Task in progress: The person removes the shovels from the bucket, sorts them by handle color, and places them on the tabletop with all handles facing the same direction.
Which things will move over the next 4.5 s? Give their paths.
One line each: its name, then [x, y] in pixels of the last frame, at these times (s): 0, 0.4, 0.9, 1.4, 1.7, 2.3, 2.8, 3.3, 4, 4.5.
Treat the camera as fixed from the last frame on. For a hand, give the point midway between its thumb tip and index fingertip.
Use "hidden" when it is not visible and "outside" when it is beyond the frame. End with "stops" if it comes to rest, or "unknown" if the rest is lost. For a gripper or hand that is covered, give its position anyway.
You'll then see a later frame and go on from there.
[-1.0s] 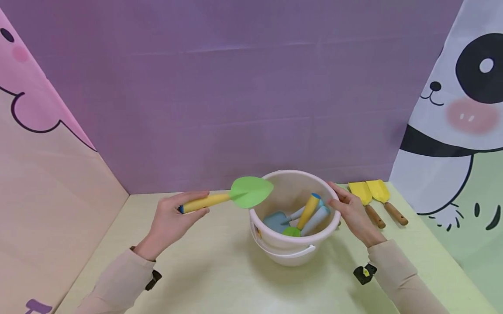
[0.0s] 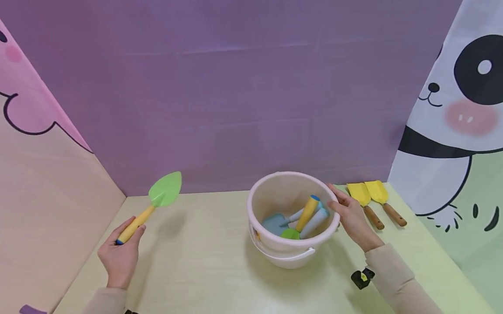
green shovel with yellow handle: [152, 208] [131, 213] [124, 219] [132, 223] [136, 220] [138, 221] stops
left hand: [135, 220] [120, 220] [112, 225] [121, 227] [125, 225] [130, 227] [131, 229] [132, 228] [123, 216] [165, 194]

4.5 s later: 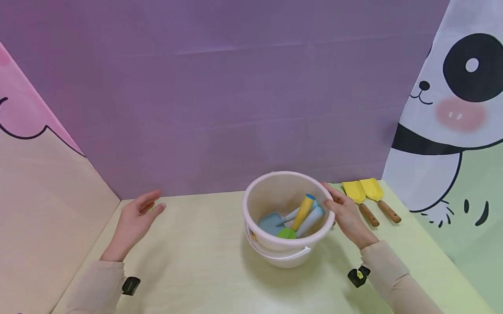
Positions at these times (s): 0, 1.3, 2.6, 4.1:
green shovel with yellow handle: [296, 227] [296, 227] [297, 226] [270, 222]
left hand: [159, 196] [284, 212] [306, 201] [271, 200]

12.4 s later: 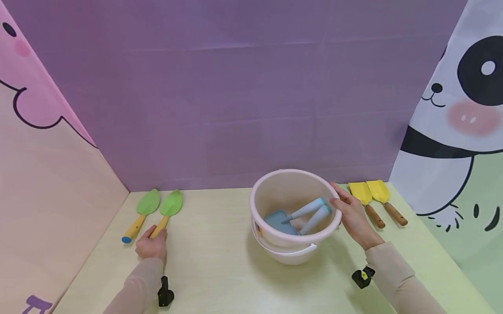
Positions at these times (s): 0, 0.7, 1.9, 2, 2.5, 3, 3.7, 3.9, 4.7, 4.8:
left hand: [156, 226] [154, 224] [155, 225] [155, 225] [153, 223] [159, 214] [198, 197] [213, 194] [277, 210] [281, 210]

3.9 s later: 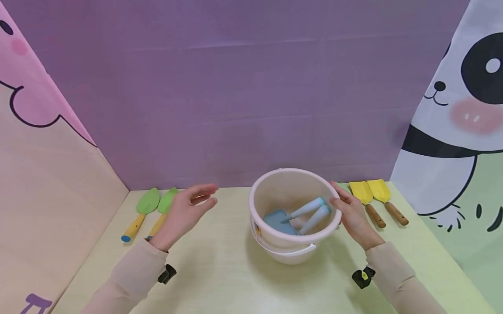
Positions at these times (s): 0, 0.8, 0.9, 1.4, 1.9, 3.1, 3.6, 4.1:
left hand: [212, 193] [276, 209] [280, 209] [290, 202] [304, 198] [312, 213] [308, 210] [296, 199]

